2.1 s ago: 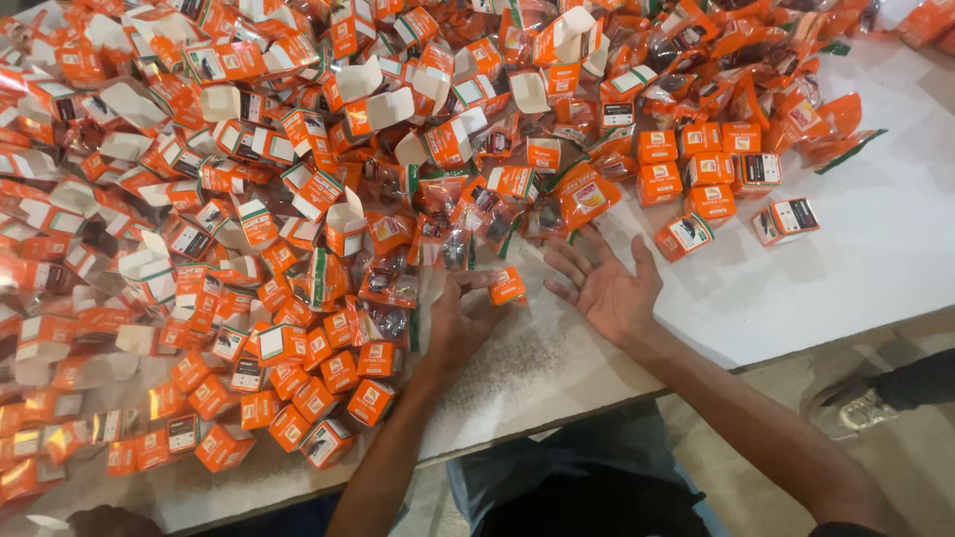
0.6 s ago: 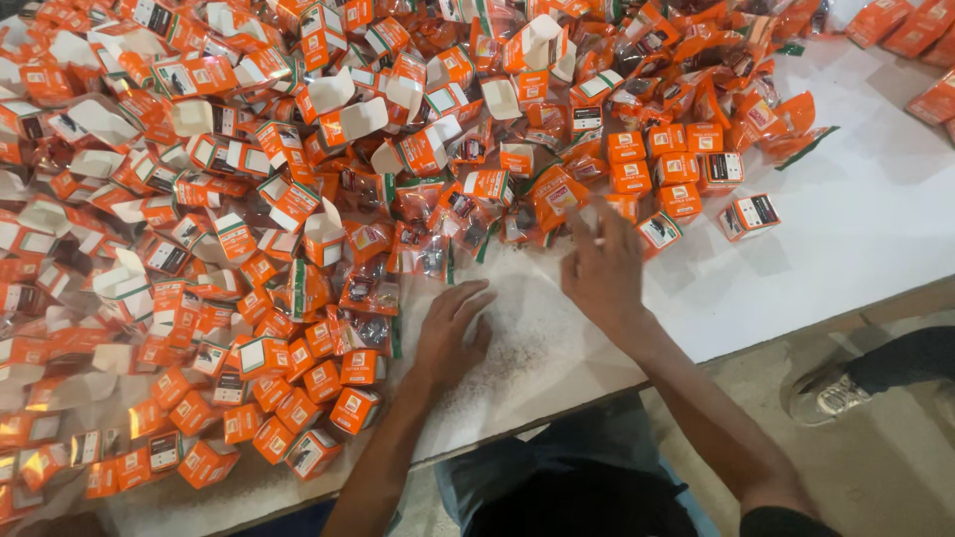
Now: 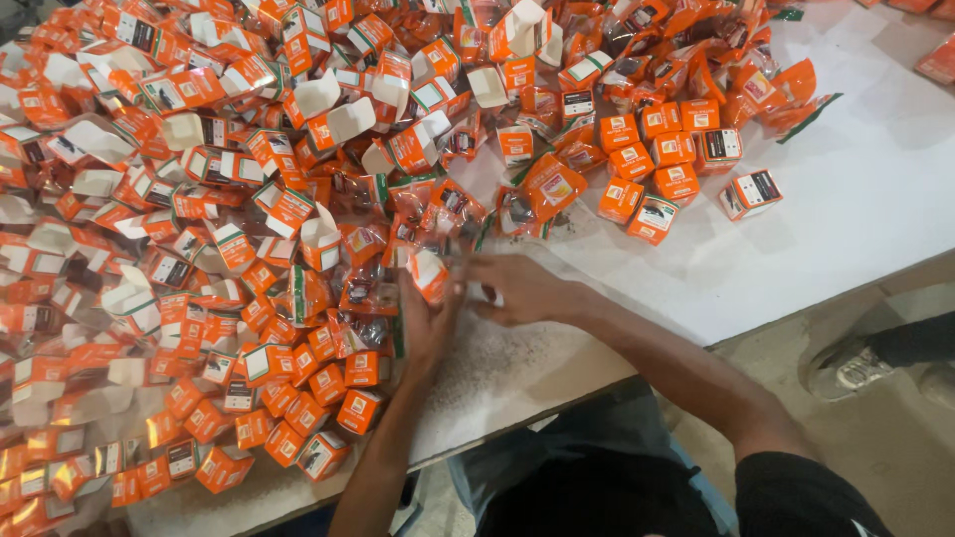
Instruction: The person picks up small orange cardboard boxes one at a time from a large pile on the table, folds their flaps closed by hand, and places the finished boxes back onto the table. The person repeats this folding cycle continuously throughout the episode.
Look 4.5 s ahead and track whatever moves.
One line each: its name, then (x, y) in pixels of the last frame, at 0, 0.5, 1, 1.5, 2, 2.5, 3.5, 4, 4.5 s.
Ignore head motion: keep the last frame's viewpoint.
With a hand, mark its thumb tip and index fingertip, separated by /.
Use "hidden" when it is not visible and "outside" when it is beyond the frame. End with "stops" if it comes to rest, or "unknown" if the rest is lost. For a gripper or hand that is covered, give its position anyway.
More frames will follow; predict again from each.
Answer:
small orange cardboard box: (427, 274) (457, 287) (487, 283) (493, 286) (494, 292) (493, 291) (492, 285) (495, 299) (497, 298)
orange and clear plastic packet: (515, 213) (519, 218) (537, 294) (503, 274) (503, 277) (504, 282) hidden hidden hidden
orange and clear plastic packet: hidden hidden (572, 281) (538, 257) stops
left hand: (462, 289)/(428, 256) (484, 302)/(455, 272) (492, 309)/(468, 268) (494, 319)/(476, 273) (504, 322)/(482, 277) (504, 315)/(483, 274) (497, 316)/(496, 288) (501, 332)/(499, 314) (500, 336)/(498, 322)
right hand: (474, 293)/(456, 264) (534, 231)/(533, 174) (567, 297)/(568, 264) (513, 322)/(512, 274) (510, 311)/(503, 285) (509, 314)/(499, 298) (519, 314)/(504, 289) (525, 318)/(514, 298) (519, 327)/(509, 309)

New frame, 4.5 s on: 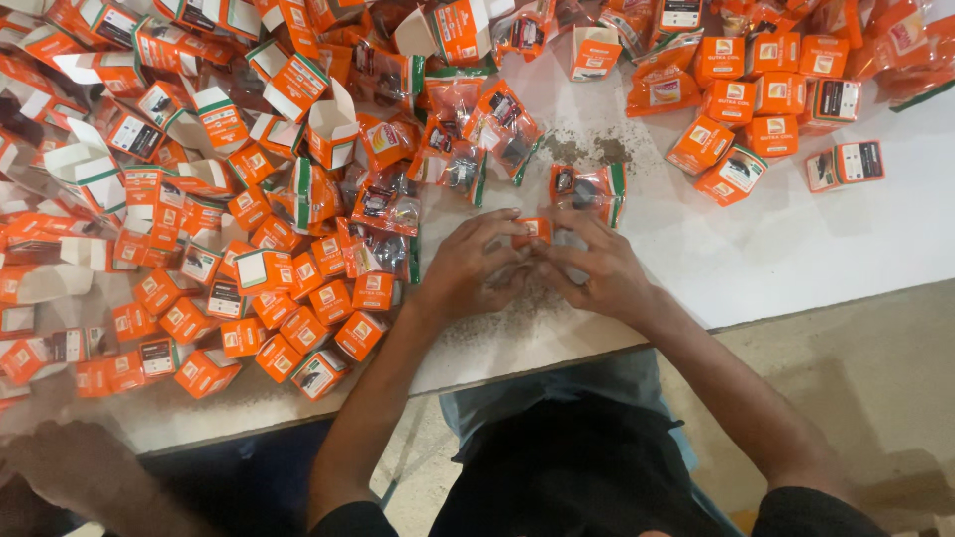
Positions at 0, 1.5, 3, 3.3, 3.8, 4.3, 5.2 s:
small orange cardboard box: (533, 233) (678, 174) stops
small orange cardboard box: (594, 52) (520, 244) (522, 225) (528, 234) (525, 228) (513, 213) (516, 237)
orange and clear plastic packet: (586, 189) (566, 257) (524, 237) (530, 242) hidden hidden hidden
left hand: (520, 272)/(522, 257) (543, 267)/(532, 220) (549, 265)/(539, 195) (540, 268)/(516, 206) (523, 257)/(519, 225) (518, 243)/(509, 207) (517, 260)/(510, 242)
right hand: (544, 266)/(538, 246) (579, 259)/(588, 225) (529, 249)/(532, 228) (524, 287)/(528, 236) (539, 265)/(533, 224) (535, 254)/(521, 215) (533, 251)/(521, 229)

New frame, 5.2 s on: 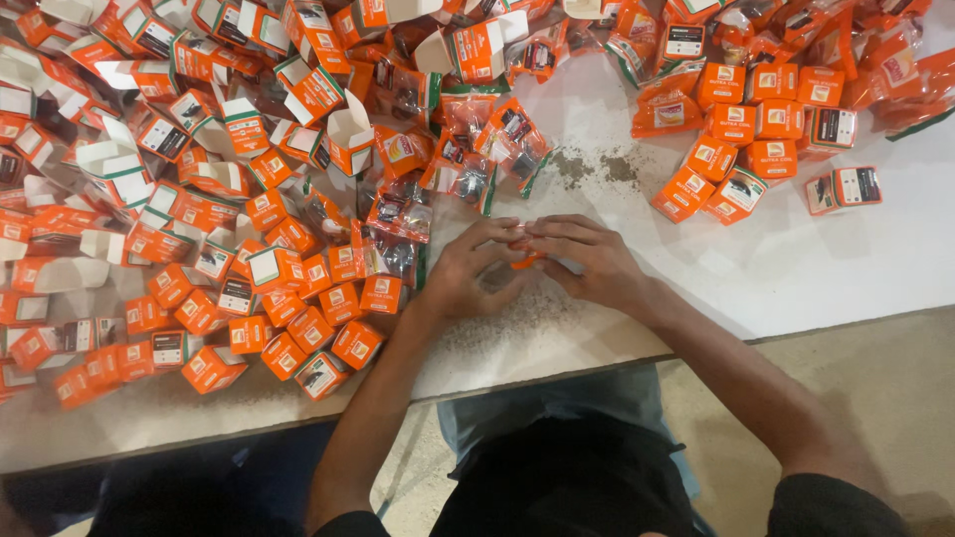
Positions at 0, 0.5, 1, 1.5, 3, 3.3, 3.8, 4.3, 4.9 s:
small orange cardboard box: (524, 251) (525, 249) (527, 255) (528, 258) (634, 147) (654, 124) stops
small orange cardboard box: hidden hidden hidden hidden hidden hidden (453, 54) (521, 304) (542, 297)
orange and clear plastic packet: (513, 143) (513, 143) (513, 143) (513, 143) (513, 143) (499, 142) (599, 328) (612, 324) (589, 304)
left hand: (524, 273)/(518, 256) (521, 260)/(521, 246) (515, 246)/(511, 238) (525, 267)/(518, 257) (487, 215)/(474, 177) (440, 134)/(434, 106) (457, 33)/(439, 8) (548, 302)/(534, 285) (570, 327)/(537, 267)
right hand: (539, 265)/(529, 244) (539, 257)/(534, 244) (534, 268)/(526, 235) (546, 263)/(529, 247) (599, 187)/(597, 165) (503, 168)/(475, 116) (589, 328)/(580, 320) (631, 293)/(602, 301) (598, 313)/(605, 293)

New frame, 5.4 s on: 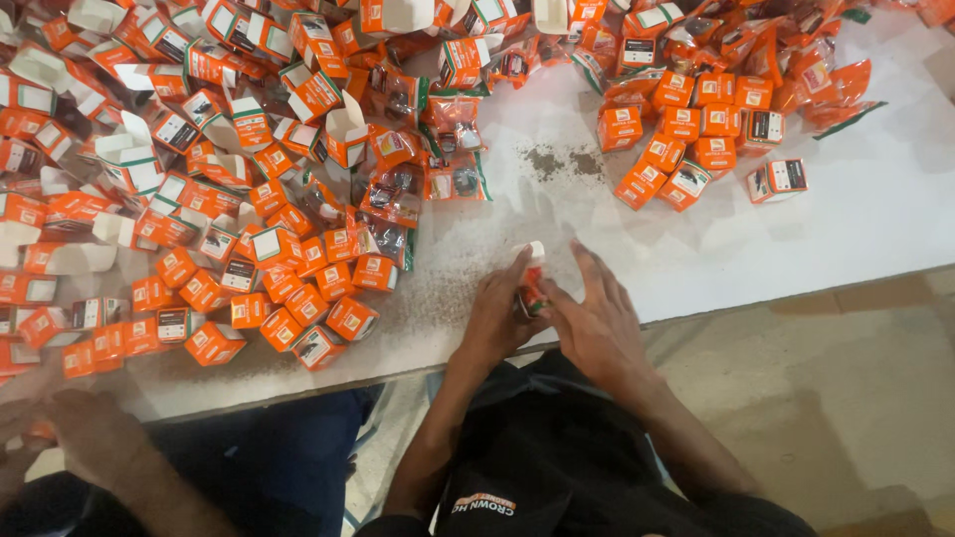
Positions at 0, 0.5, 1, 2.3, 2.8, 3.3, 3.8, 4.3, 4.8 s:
small orange cardboard box: (531, 286) (524, 286) (521, 292) (505, 294) (502, 269) (500, 243) (497, 216) (534, 224) (692, 158)
left hand: (552, 321)/(525, 249) (546, 318)/(523, 251) (548, 317)/(519, 256) (508, 311)/(492, 282) (519, 197)/(528, 167) (523, 183)/(529, 162) (489, 250)/(483, 231) (482, 243)/(487, 211) (474, 250)/(484, 233)
right hand: (547, 311)/(544, 283) (529, 296)/(536, 278) (525, 347)/(535, 288) (520, 323)/(507, 288) (491, 236)/(488, 207) (498, 227)/(491, 211) (508, 234)/(499, 214) (537, 244)/(527, 220) (691, 182)/(681, 157)

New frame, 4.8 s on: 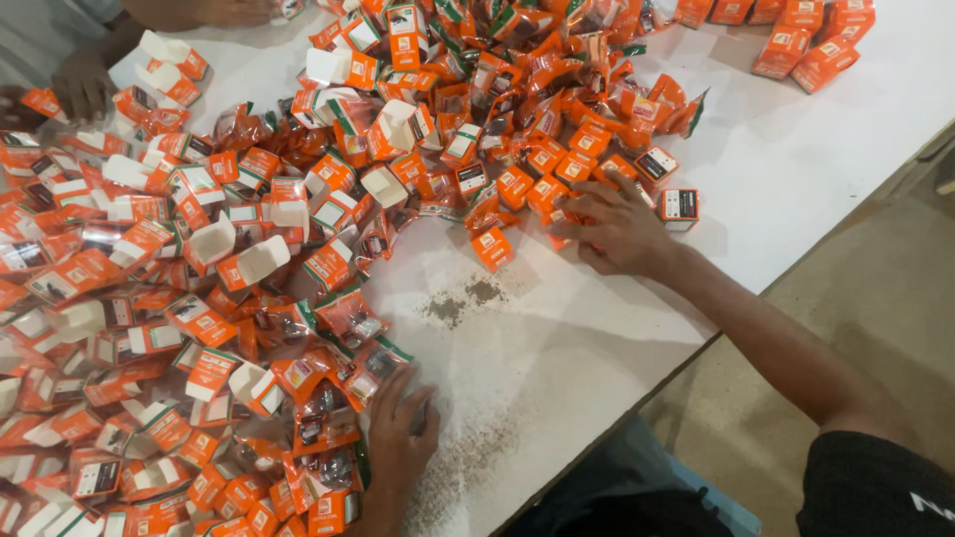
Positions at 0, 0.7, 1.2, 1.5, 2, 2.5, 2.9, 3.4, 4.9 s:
small orange cardboard box: (385, 186) (381, 186) (407, 363) (440, 465) (461, 424) (469, 436) (462, 438) (459, 421) (442, 442)
orange and clear plastic packet: hidden (486, 357) (507, 425) (520, 382) (473, 410) (480, 436) (472, 428) hidden hidden
left hand: (429, 407)/(428, 389) (399, 189)/(365, 155) (426, 347)/(409, 358) (479, 460)/(437, 436) (492, 425)/(424, 385) (500, 438)/(454, 405) (492, 439)/(435, 405) (470, 438)/(443, 410) (467, 446)/(452, 435)
right hand: (581, 244)/(557, 231) (506, 349)/(504, 329) (509, 412)/(491, 388) (521, 389)/(524, 340) (468, 425)/(463, 386) (496, 436)/(481, 424) (484, 462)/(469, 422) (489, 424)/(470, 379) (483, 439)/(468, 426)

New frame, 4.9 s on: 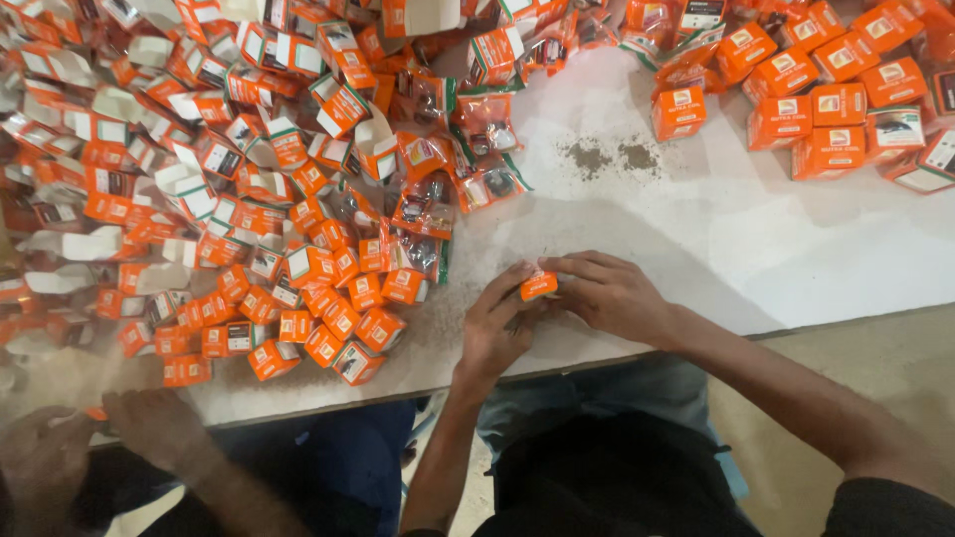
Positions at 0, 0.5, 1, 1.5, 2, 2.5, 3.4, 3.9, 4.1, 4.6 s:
small orange cardboard box: (539, 283) (537, 289) (540, 290) (707, 138) stops
small orange cardboard box: (376, 148) (376, 148) (376, 148) (376, 148) (358, 144) (522, 245) (564, 287) stops
orange and clear plastic packet: (489, 183) (489, 183) (489, 183) (489, 183) (588, 305) (624, 316) (571, 297) (570, 294) (566, 293) hidden
left hand: (541, 304)/(536, 286) (543, 317)/(545, 297) (555, 324)/(540, 312) (485, 219)/(478, 180) (415, 153)/(390, 126) (549, 261)/(540, 230) (594, 324)/(567, 250) (582, 317)/(555, 247) (578, 319)/(548, 257) (558, 319)/(556, 282)
right hand: (560, 306)/(555, 286) (568, 316)/(553, 285) (566, 317)/(555, 300) (601, 246)/(590, 214) (593, 322)/(564, 306) (607, 331)/(608, 304) (598, 314)/(582, 290) (576, 331)/(578, 289) (566, 338)/(573, 284) (589, 318)/(576, 276)

